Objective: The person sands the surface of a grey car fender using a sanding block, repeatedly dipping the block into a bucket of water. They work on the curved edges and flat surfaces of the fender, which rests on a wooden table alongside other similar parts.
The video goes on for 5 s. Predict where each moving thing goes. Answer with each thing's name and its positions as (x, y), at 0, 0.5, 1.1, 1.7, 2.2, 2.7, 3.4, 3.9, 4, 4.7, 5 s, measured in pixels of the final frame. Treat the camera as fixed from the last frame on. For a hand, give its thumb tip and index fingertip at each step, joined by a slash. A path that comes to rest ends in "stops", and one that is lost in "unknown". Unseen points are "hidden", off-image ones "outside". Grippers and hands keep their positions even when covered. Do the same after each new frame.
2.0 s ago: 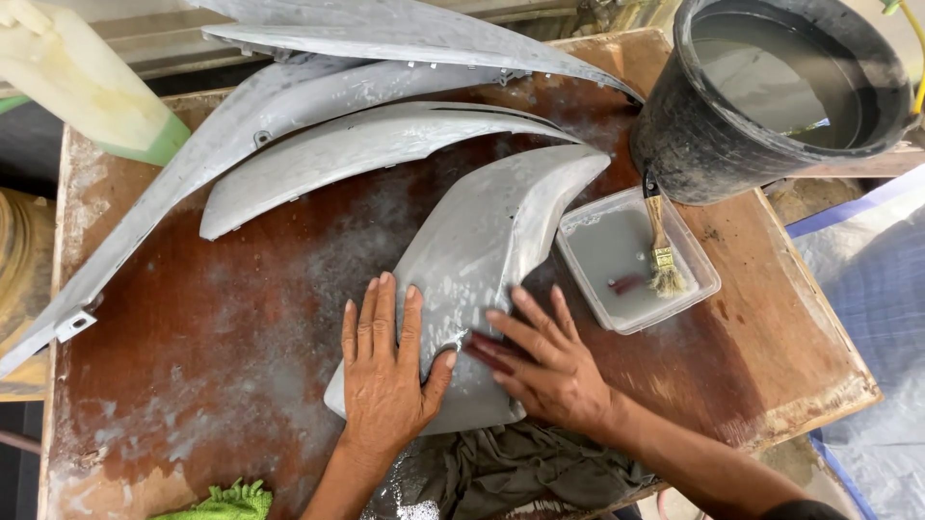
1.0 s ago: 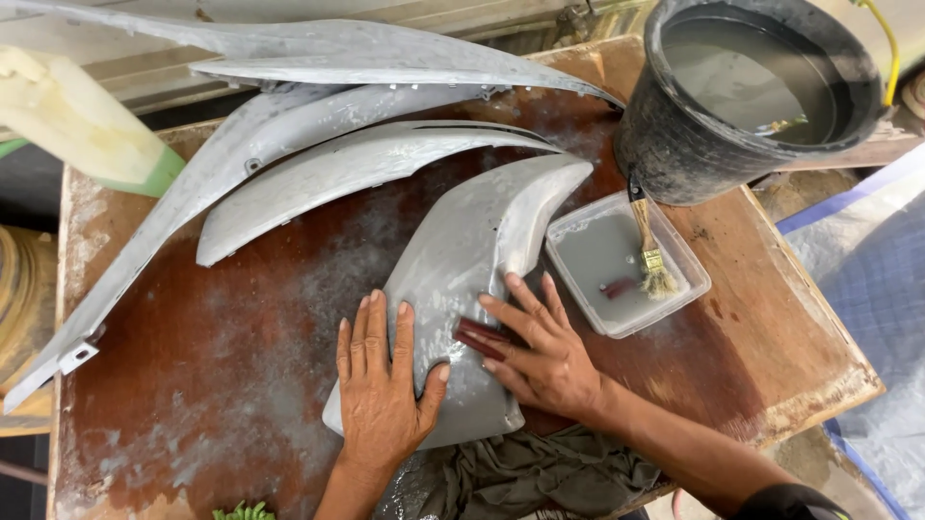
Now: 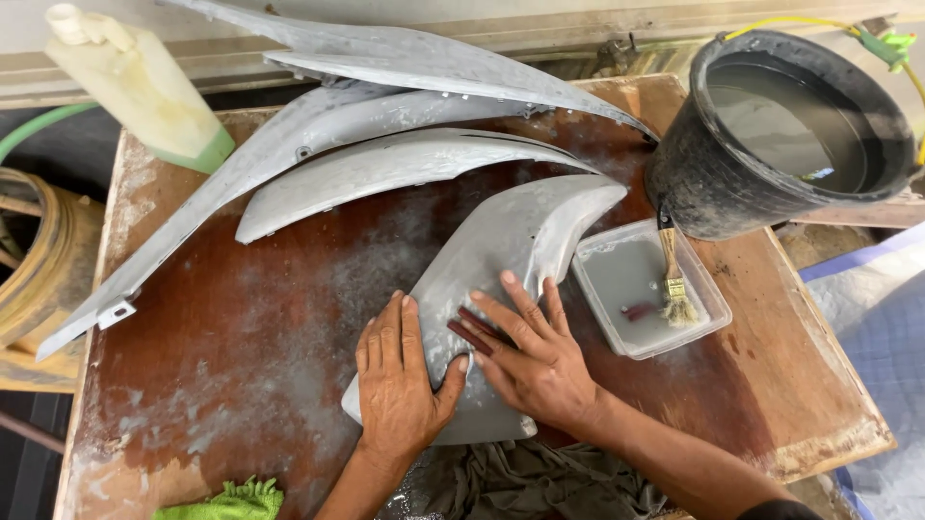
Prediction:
wide grey fender panel: (484, 282) (477, 283) (464, 309) (460, 315) (445, 326) (448, 330) (455, 316) (475, 302) (475, 300) (458, 298) (455, 299)
dark red sanding block: (474, 331) (471, 322) (479, 280) (473, 252) (447, 276) (421, 305) (460, 253) (502, 227) (502, 242) (608, 213) (604, 194)
left hand: (465, 354)/(408, 301) (466, 356)/(409, 307) (422, 345)/(388, 310) (423, 345)/(372, 304) (420, 349)/(365, 304) (410, 363)/(371, 300) (422, 354)/(385, 306) (424, 352)/(393, 307) (423, 352)/(394, 305) (382, 345)/(356, 314) (380, 343)/(353, 317)
right hand: (479, 355)/(468, 328) (475, 346)/(475, 330) (483, 296)/(475, 277) (475, 269)/(481, 265) (450, 291)/(458, 296) (414, 324)/(411, 306) (466, 272)/(454, 262) (504, 251)/(501, 248) (505, 267)/(501, 265) (606, 232)/(597, 211) (605, 214)/(594, 196)

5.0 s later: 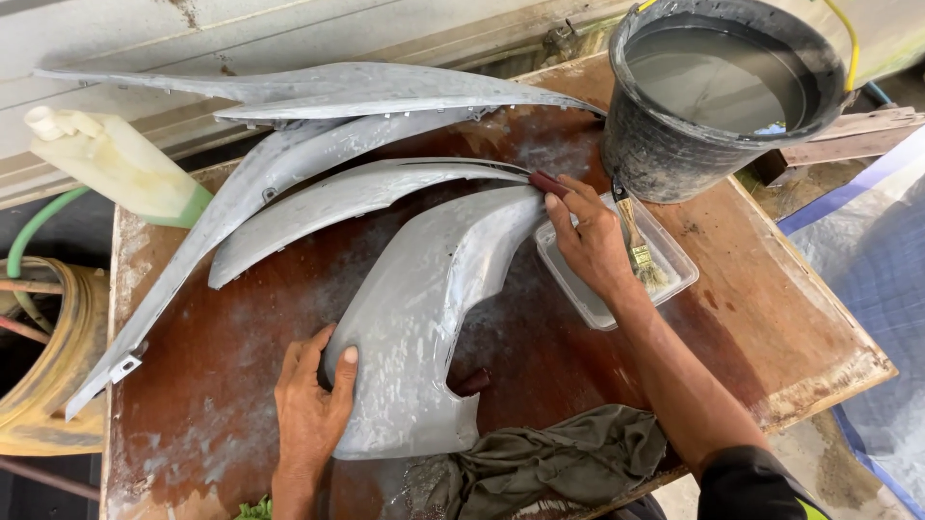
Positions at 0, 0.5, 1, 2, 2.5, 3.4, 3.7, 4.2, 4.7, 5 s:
wide grey fender panel: (419, 303) (406, 306) (377, 335) (381, 342) (393, 326) (403, 341) (403, 339) (401, 348) stops
dark red sanding block: (549, 185) (551, 194) (550, 256) (547, 274) (499, 300) (529, 289) (506, 293) (512, 278) (544, 285) (587, 297)
left hand: (354, 353)/(331, 332) (315, 342)/(304, 335) (291, 359)/(286, 347) (404, 388)/(373, 341) (425, 334)/(381, 274) (451, 376)/(389, 293) (449, 379)/(388, 297) (393, 299)/(371, 279) (383, 279)/(371, 333) (386, 281)/(366, 329)
right hand: (552, 203)/(541, 187) (554, 212)/(557, 234) (549, 279)/(542, 281) (544, 296)/(542, 282) (500, 317)/(492, 317) (524, 308)/(518, 281) (501, 311)/(495, 294) (512, 301)/(512, 301) (537, 299)/(546, 320) (584, 313)/(584, 308)

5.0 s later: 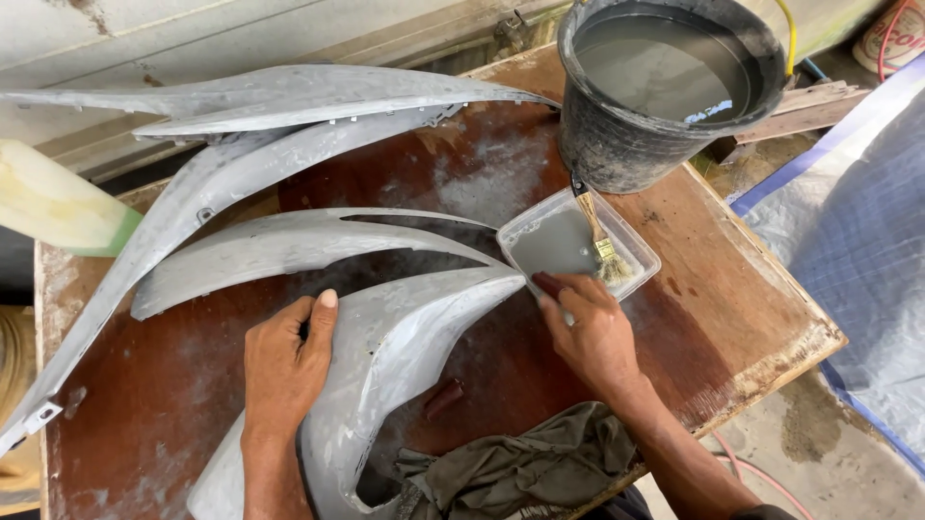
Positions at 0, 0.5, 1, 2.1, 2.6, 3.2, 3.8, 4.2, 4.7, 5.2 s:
dark red sanding block: (549, 286) (540, 291) (516, 311) (489, 281) (482, 279) (522, 273) (519, 268) (531, 262) (492, 266) (492, 262)
right hand: (548, 303)/(547, 298) (538, 309)/(551, 316) (517, 328)/(519, 322) (485, 299)/(498, 313) (479, 297)/(486, 316) (519, 287)/(530, 312) (511, 286)/(519, 308) (526, 278)/(535, 302) (489, 286)/(495, 298) (490, 276)/(502, 297)

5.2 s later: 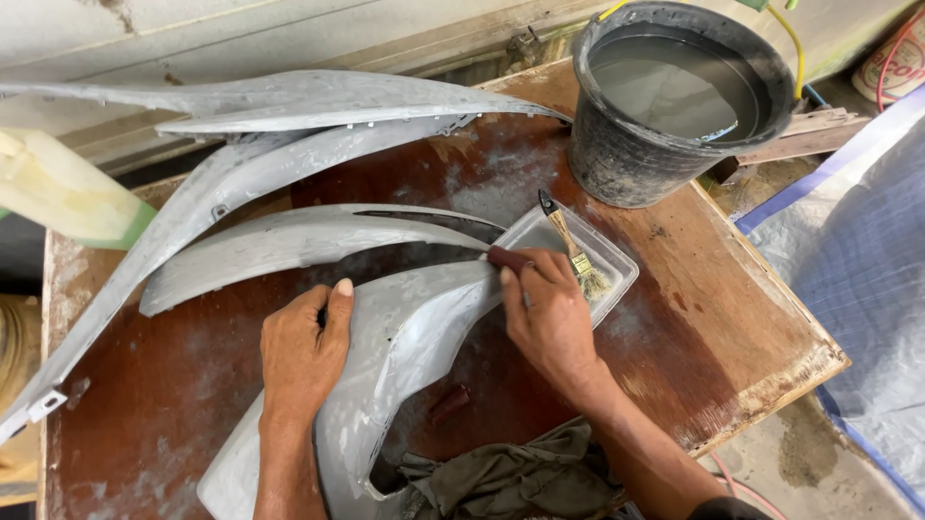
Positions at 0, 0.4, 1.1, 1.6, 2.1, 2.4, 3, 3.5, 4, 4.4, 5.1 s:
dark red sanding block: (507, 260) (417, 272) (418, 278) (418, 318) (517, 275) (540, 267) (536, 267) (538, 274) (557, 270) (513, 276) (532, 264)
right hand: (505, 274)/(516, 295) (418, 287)/(425, 296) (415, 297)/(423, 313) (419, 342)/(411, 324) (509, 293)/(515, 311) (536, 281)/(544, 306) (530, 286)/(534, 308) (533, 294)/(533, 308) (558, 283)/(557, 313) (508, 295)/(505, 297) (527, 284)/(531, 311)

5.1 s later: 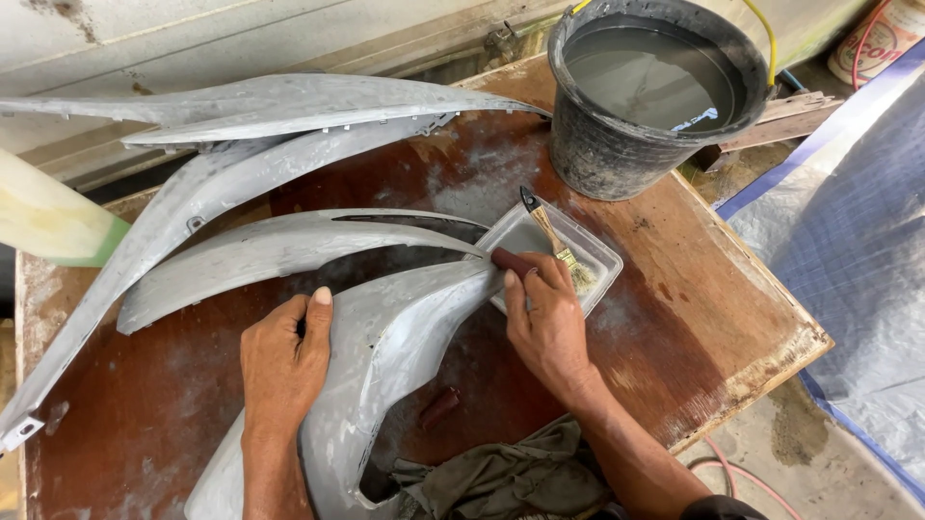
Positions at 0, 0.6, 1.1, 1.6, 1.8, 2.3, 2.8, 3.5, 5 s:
wide grey fender panel: (354, 370) (353, 375) (349, 380) (342, 385) (341, 383) (340, 386) (344, 379) (362, 360) (385, 355)
dark red sanding block: (512, 261) (464, 274) (442, 282) (413, 292) (411, 292) (421, 305) (436, 303) (482, 279) (518, 268)
left hand: (325, 295)/(314, 349) (315, 295)/(320, 349) (316, 296)/(322, 347) (313, 298)/(322, 346) (312, 299)/(321, 346) (310, 300)/(320, 344) (307, 301)/(318, 349) (410, 355)/(367, 290) (409, 339)/(398, 302)
right hand: (508, 281)/(513, 308) (460, 292)/(472, 310) (437, 298)/(445, 314) (410, 311)/(417, 325) (408, 311)/(419, 325) (417, 322)/(428, 337) (427, 318)/(436, 337) (477, 302)/(473, 293) (516, 284)/(529, 316)

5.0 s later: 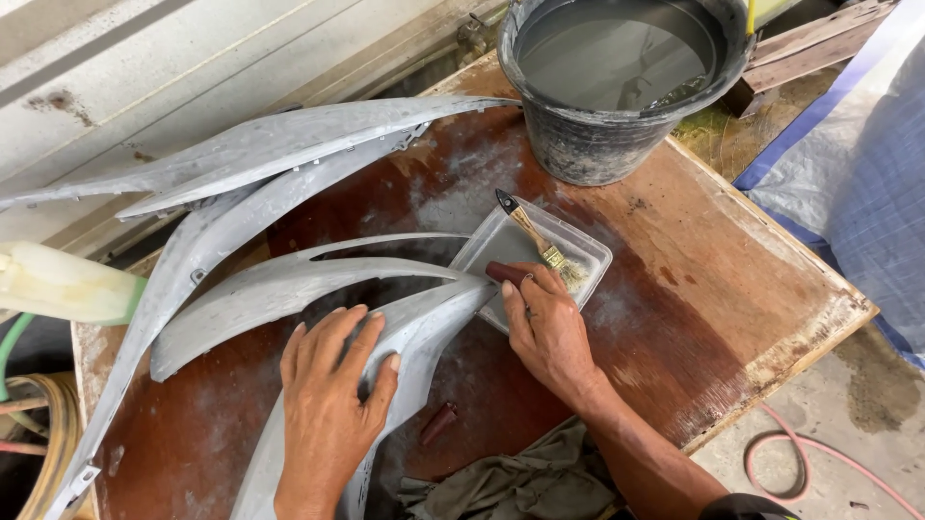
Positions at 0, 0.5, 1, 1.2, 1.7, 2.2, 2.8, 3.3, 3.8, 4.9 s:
wide grey fender panel: (373, 378) (381, 372) (386, 371) (390, 374) (384, 376) (380, 383) (364, 391) (344, 400) (337, 415) (332, 427)
dark red sanding block: (506, 273) (514, 272) (513, 277) (489, 284) (503, 281) (471, 292) (460, 280) (392, 294) (372, 297) (323, 321)
left hand: (396, 360)/(382, 324) (460, 327)/(447, 291) (462, 329)/(454, 286) (447, 330)/(429, 295) (443, 327)/(422, 294) (445, 325)/(421, 294) (434, 333)/(400, 297) (404, 376)/(320, 322) (405, 378)/(312, 324) (404, 384)/(285, 319)
right hand: (505, 291)/(521, 322) (512, 289)/(507, 296) (511, 294)/(507, 298) (487, 306)/(482, 283) (501, 301)/(502, 302) (466, 313)/(461, 291) (463, 301)/(458, 288) (399, 308)/(402, 306) (379, 308)/(393, 316) (334, 340)/(350, 344)

